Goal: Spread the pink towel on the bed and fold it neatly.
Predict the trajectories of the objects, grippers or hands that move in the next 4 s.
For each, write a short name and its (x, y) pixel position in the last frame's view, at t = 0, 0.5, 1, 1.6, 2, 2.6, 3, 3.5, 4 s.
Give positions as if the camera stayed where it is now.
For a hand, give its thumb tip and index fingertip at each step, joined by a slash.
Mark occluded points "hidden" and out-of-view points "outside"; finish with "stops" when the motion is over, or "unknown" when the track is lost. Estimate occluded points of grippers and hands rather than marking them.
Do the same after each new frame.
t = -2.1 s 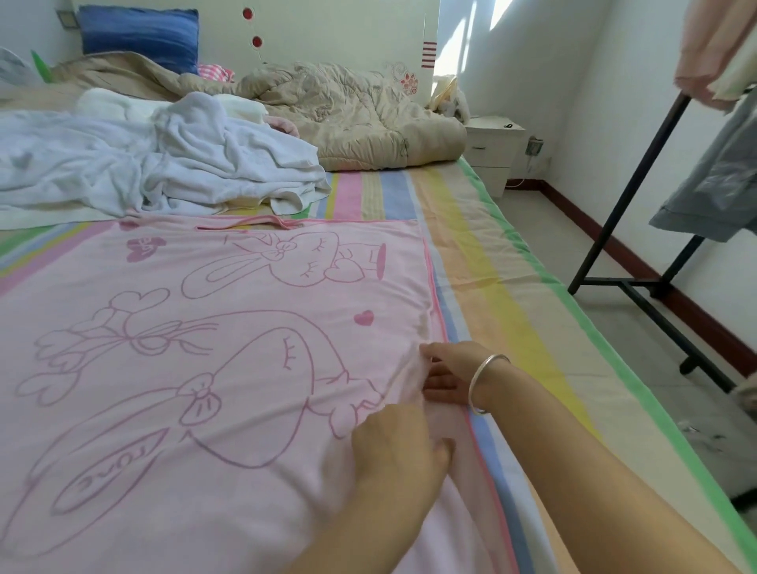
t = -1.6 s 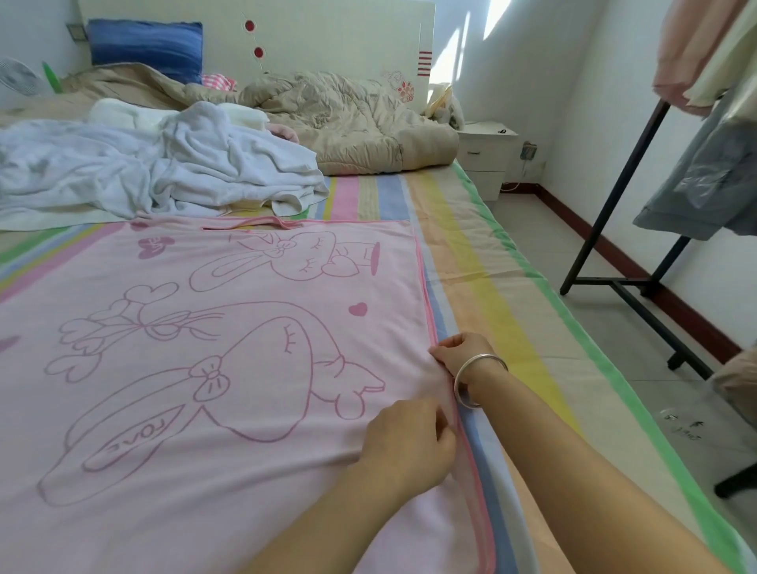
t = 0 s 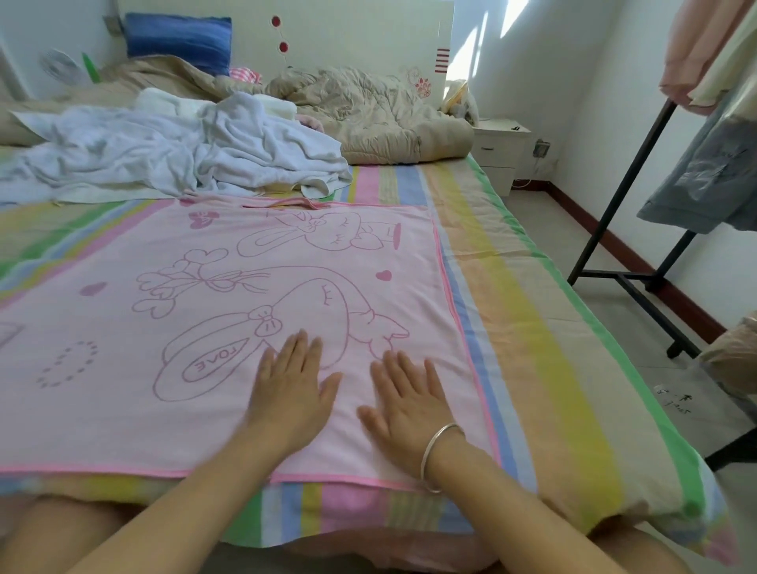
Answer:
pink rabbit-print towel: (254, 305) (251, 296) (252, 290) (251, 278) (260, 263) (234, 262) (233, 273) (272, 261) (289, 276)
left hand: (335, 366)/(317, 333) (129, 328)/(117, 299) (75, 253)/(76, 265) (113, 216)/(127, 219) (165, 214)/(156, 217) (162, 218)/(161, 220) (160, 217)/(162, 218) (157, 217)/(154, 208) (207, 195)/(223, 184)
right hand: (367, 397)/(374, 354) (234, 328)/(249, 302) (71, 302)/(84, 281) (132, 256)/(114, 261) (182, 191)/(189, 187) (183, 184)/(189, 185) (187, 182)/(197, 184) (239, 179)/(234, 181) (324, 198)/(318, 187)

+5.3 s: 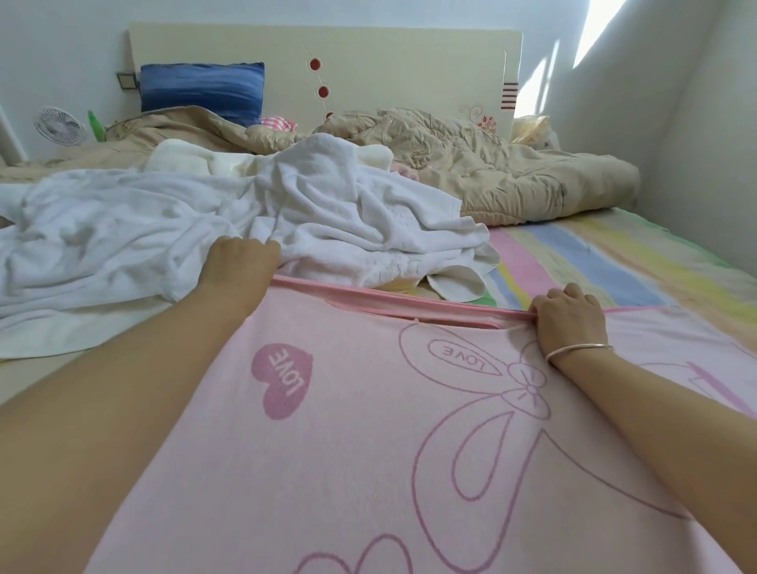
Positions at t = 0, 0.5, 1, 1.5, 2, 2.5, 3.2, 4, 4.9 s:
pink rabbit-print towel: (438, 509) (447, 535) outside hidden hidden hidden hidden hidden hidden
left hand: (246, 256)/(262, 249) (226, 296)/(242, 293) (37, 559)/(100, 536) unknown
right hand: (550, 309)/(541, 311) (570, 316)/(564, 314) outside unknown

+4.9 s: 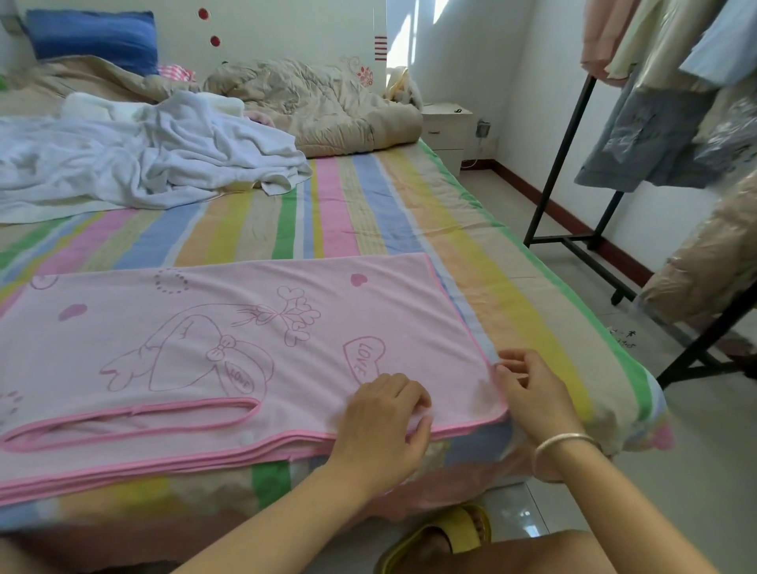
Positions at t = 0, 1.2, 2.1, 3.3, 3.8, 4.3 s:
pink rabbit-print towel: (231, 352) (172, 351) (122, 372) (124, 365) (145, 358) (149, 360)
left hand: (433, 415)/(428, 411) (274, 352)/(266, 352) (152, 400)/(131, 433) outside outside outside
right hand: (499, 367)/(499, 356) (331, 211)/(328, 237) (207, 290)/(183, 289) outside (9, 308)/(0, 310) (25, 299)/(6, 296)

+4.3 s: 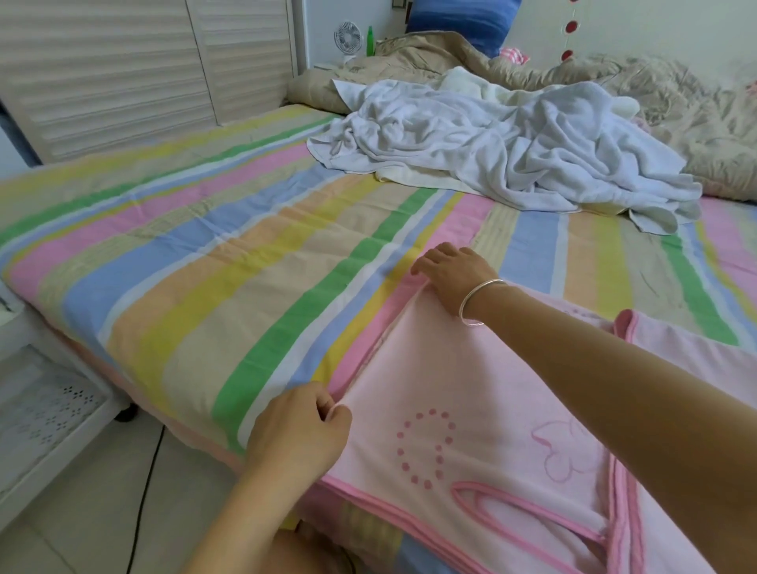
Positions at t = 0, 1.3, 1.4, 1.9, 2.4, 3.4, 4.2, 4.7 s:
pink rabbit-print towel: (580, 438) (756, 487) (753, 488) (738, 510) (601, 453) (559, 421) outside outside
left hand: (339, 399)/(325, 419) outside outside (735, 570)/(628, 522) (480, 347)/(462, 306) (493, 359)/(476, 351) outside outside
right hand: (432, 277)/(414, 265) outside outside outside outside (688, 401)/(713, 393) outside outside

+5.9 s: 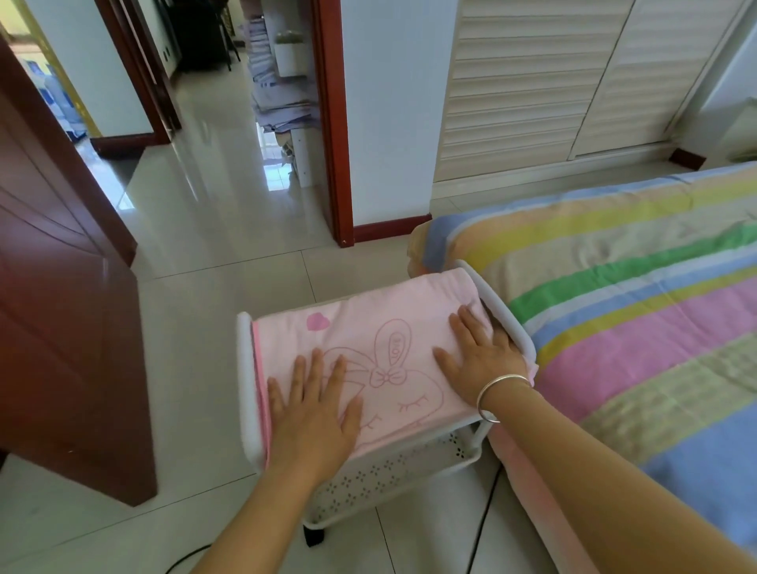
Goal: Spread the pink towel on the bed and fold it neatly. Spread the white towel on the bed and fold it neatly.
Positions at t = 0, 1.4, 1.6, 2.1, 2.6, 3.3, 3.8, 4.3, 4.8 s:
left hand: (359, 396)/(339, 348) outside outside outside outside unknown
right hand: (437, 345)/(454, 311) outside outside outside outside unknown

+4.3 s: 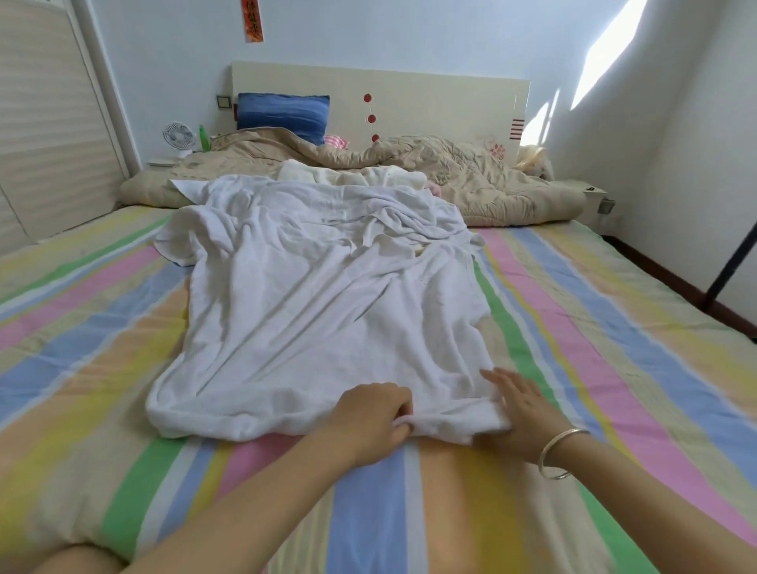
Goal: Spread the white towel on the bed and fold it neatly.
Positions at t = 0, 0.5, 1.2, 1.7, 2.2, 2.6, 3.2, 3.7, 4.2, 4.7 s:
white towel: (331, 320) (369, 324) (468, 418) (472, 406) (555, 407) (571, 419) (643, 423) (581, 382) (487, 316) (430, 288)
left hand: (409, 416)/(408, 410) (438, 397)/(419, 391) (427, 563)/outside (567, 494)/(554, 505) outside (690, 555)/(660, 561) outside (710, 478)/(713, 497) (520, 323)/(522, 324) (452, 287)/(441, 277)
right hand: (471, 441)/(477, 371) (497, 330)/(506, 353) (613, 513)/(618, 531) (589, 438)/(600, 455) outside outside outside outside (586, 330)/(592, 345) (513, 273)/(513, 286)

